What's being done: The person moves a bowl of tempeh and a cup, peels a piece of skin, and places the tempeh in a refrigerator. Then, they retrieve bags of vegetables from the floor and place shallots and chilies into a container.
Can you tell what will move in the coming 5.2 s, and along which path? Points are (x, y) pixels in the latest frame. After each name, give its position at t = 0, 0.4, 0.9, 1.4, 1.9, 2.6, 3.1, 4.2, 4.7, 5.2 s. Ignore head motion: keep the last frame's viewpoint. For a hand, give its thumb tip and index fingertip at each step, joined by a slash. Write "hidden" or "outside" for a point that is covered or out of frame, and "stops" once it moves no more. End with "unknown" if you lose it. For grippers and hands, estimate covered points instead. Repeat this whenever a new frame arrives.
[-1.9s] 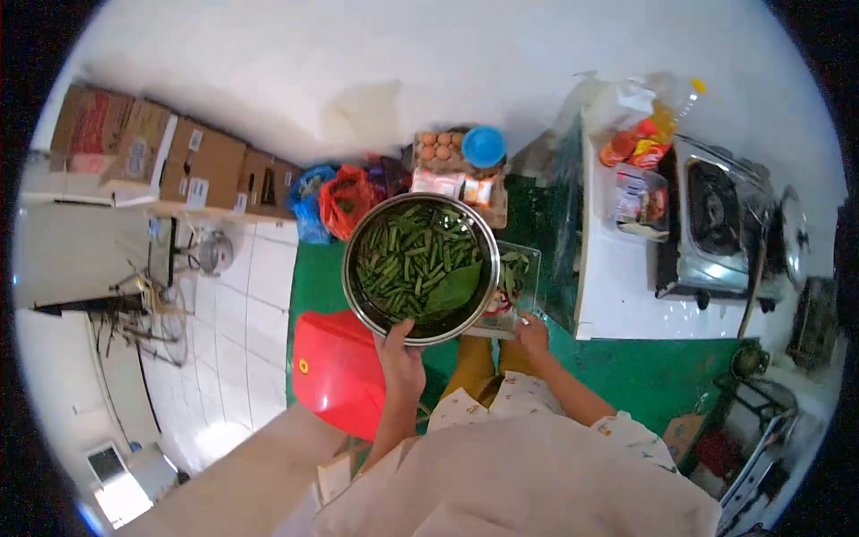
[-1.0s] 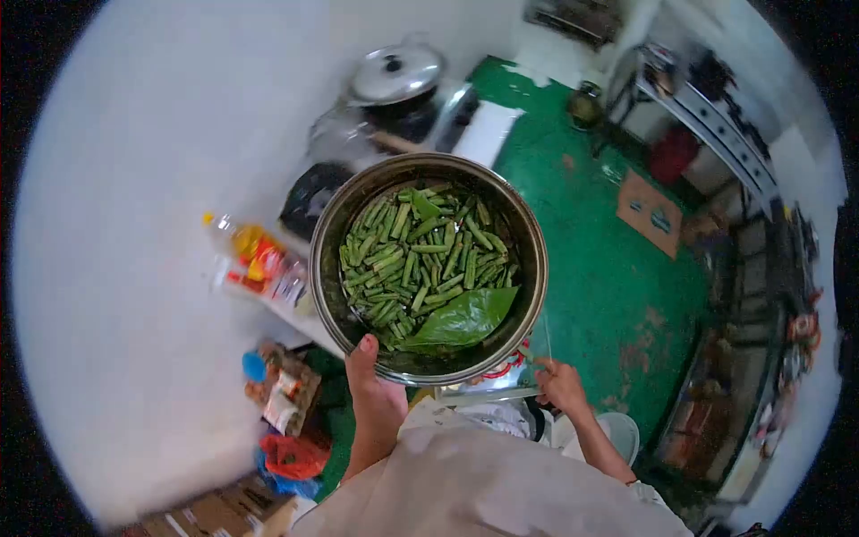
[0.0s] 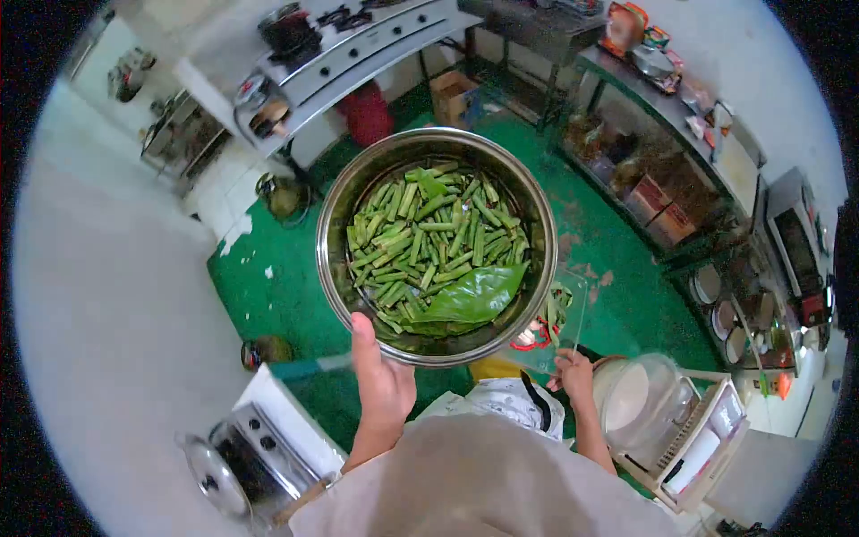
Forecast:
steel bowl of cut green beans: (436, 247) (637, 86) (676, 67) (680, 99) (684, 109) (688, 127) (711, 135) (687, 245) hidden hidden
clear plastic container of sliced aromatics: (549, 320) (641, 246) (661, 195) (721, 186) (747, 158) (743, 166) (744, 150) stops
left hand: (352, 315)/(382, 279) (589, 81)/(581, 86) (644, 45)/(645, 55) (670, 95)/(667, 99) (671, 96)/(667, 98) (684, 123)/(678, 124) (706, 120)/(699, 117) (644, 218)/(643, 207) (640, 215)/(645, 203) (635, 219)/(632, 208)
right hand: (558, 355)/(555, 351) (644, 268)/(639, 266) (667, 222)/(662, 223) (729, 213)/(725, 214) (750, 178)/(746, 179) (756, 185)/(752, 188) (753, 149)/(747, 149) (687, 266)/(692, 272) (681, 209)/(689, 214) (678, 228)/(677, 230)

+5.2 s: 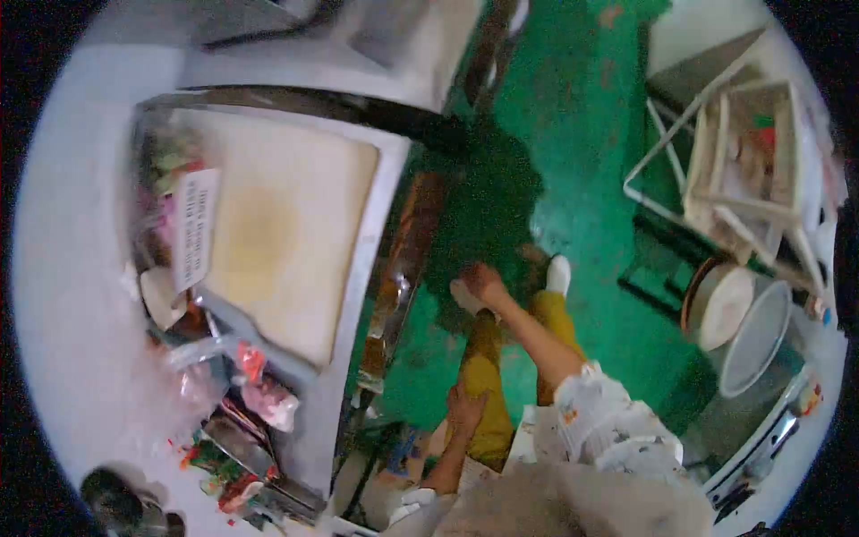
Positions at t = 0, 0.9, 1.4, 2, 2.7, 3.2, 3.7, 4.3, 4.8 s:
clear plastic container of sliced aromatics: (177, 208) (165, 211) (214, 247) (313, 450) (328, 454) (304, 408) (268, 431) stops
gray kitchen knife: (251, 334) (251, 334) (251, 334) (251, 334) (251, 334) (251, 334) (251, 334) (221, 382) (211, 417)
small bag of shallots and garlic: (270, 403) (270, 403) (270, 403) (270, 403) (251, 429) (202, 297) (199, 307) stops
left hand: (487, 392)/(462, 377) (235, 400)/(229, 384) (224, 435)/(222, 411) (320, 519)/(326, 499) (333, 509)/(327, 495) (311, 466)/(300, 451) (255, 446)/(238, 437) (248, 433)/(236, 427) (280, 420)/(272, 416)
right hand: (460, 274)/(463, 268) (153, 170)/(158, 141) (205, 224)/(210, 205) (220, 384)/(220, 359) (259, 442)/(244, 440) (212, 315)/(183, 311) (277, 387)/(251, 368) (232, 418)/(228, 387) (232, 443)/(229, 416)

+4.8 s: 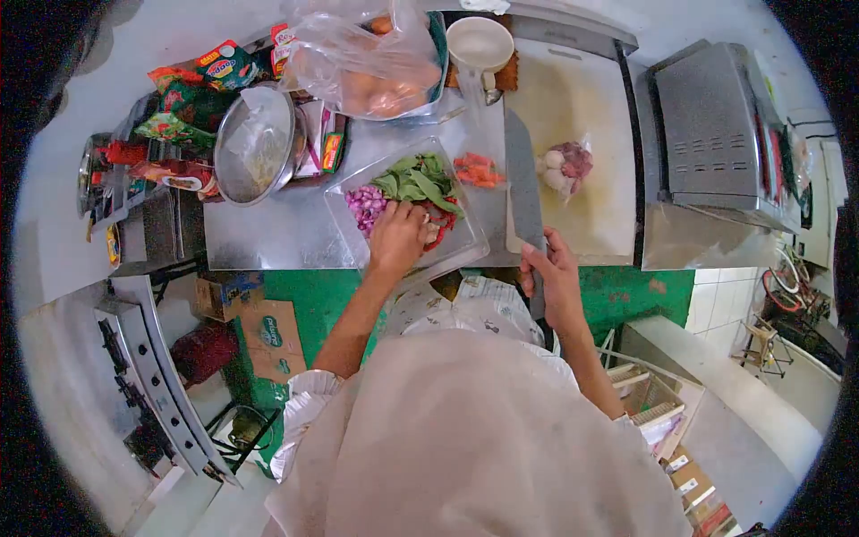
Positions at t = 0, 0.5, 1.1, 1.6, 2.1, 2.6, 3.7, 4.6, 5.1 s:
gray kitchen knife: (528, 212) (596, 154) (579, 175) (579, 167) stops
small bag of shallots and garlic: (565, 166) (565, 167) (516, 133) stops
small clear plastic chili bag: (478, 165) (478, 165) (478, 165) (478, 165) (490, 165) (499, 144) (566, 125) (581, 187) (571, 153)
small piece of garlic skin: hidden (398, 214) (404, 221) (415, 218) (409, 235) (458, 142) hidden hidden hidden
left hand: (427, 221)/(421, 209) (403, 215)/(400, 205) (404, 216)/(397, 202) (412, 218)/(406, 202) (400, 232)/(400, 214) (489, 130)/(485, 116) (532, 152)/(527, 136) (566, 187)/(555, 192) (566, 210)/(559, 183)
right hand: (526, 244)/(530, 227) (568, 158)/(586, 153) (572, 168)/(602, 156) (522, 196)/(520, 172) (487, 175)/(487, 156) (509, 144)/(509, 126) (621, 93)/(609, 97) (589, 183)/(603, 169) (562, 173)/(564, 154)

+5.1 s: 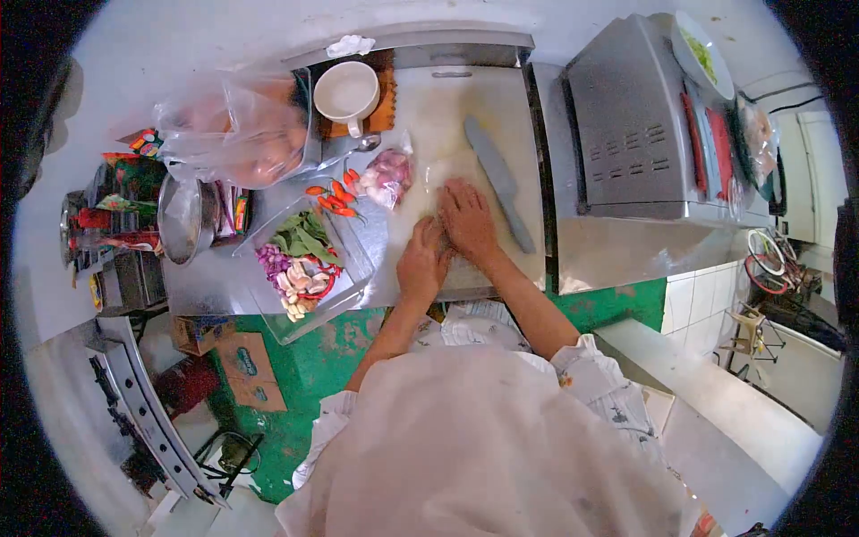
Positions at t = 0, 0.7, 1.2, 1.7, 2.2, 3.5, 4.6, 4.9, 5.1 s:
gray kitchen knife: (501, 183) (501, 183) (518, 201) (495, 164) (479, 170) stops
small clear plastic chili bag: (443, 188) (427, 196) (422, 195) (422, 195) hidden hidden hidden hidden hidden
small piece of garlic skin: hidden hidden (418, 251) (383, 258) (353, 265) stops
orange-red chili: (345, 212) (345, 212) (345, 212) (345, 212) (337, 214) (309, 284) (314, 294) stops
orange-red chili: (331, 203) (331, 203) (331, 203) (331, 203) (331, 203) (331, 203) (324, 220) (310, 254) (308, 261)
left hand: (449, 247)/(437, 221) (452, 266)/(428, 228) (413, 225)/(420, 213) (389, 241)/(385, 218) (367, 301)/(370, 289) (297, 282)/(309, 276) (305, 255)/(306, 247) (309, 249)/(309, 238) (309, 257)/(309, 246)
right hand: (444, 208)/(445, 187) (443, 190)/(453, 163) (509, 207)/(520, 187) (496, 198)/(502, 179) (340, 216)/(334, 205) (318, 274)/(321, 276) (330, 224)/(336, 216) (322, 257)/(324, 238) (319, 247)/(316, 234)

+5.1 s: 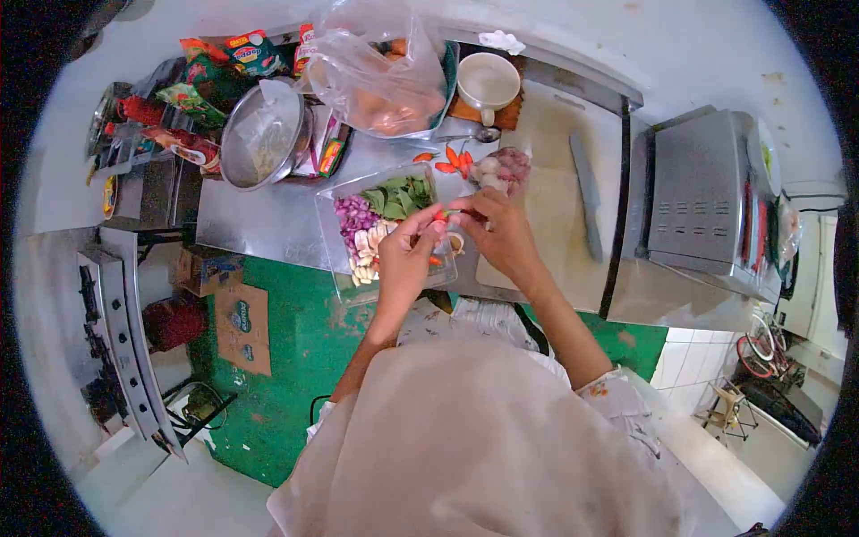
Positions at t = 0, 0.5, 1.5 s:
left hand: (440, 221)/(438, 211) (434, 225)/(434, 221) (398, 240)/(398, 232)
right hand: (458, 215)/(457, 200) (451, 216)/(447, 219) (478, 228)/(470, 218)

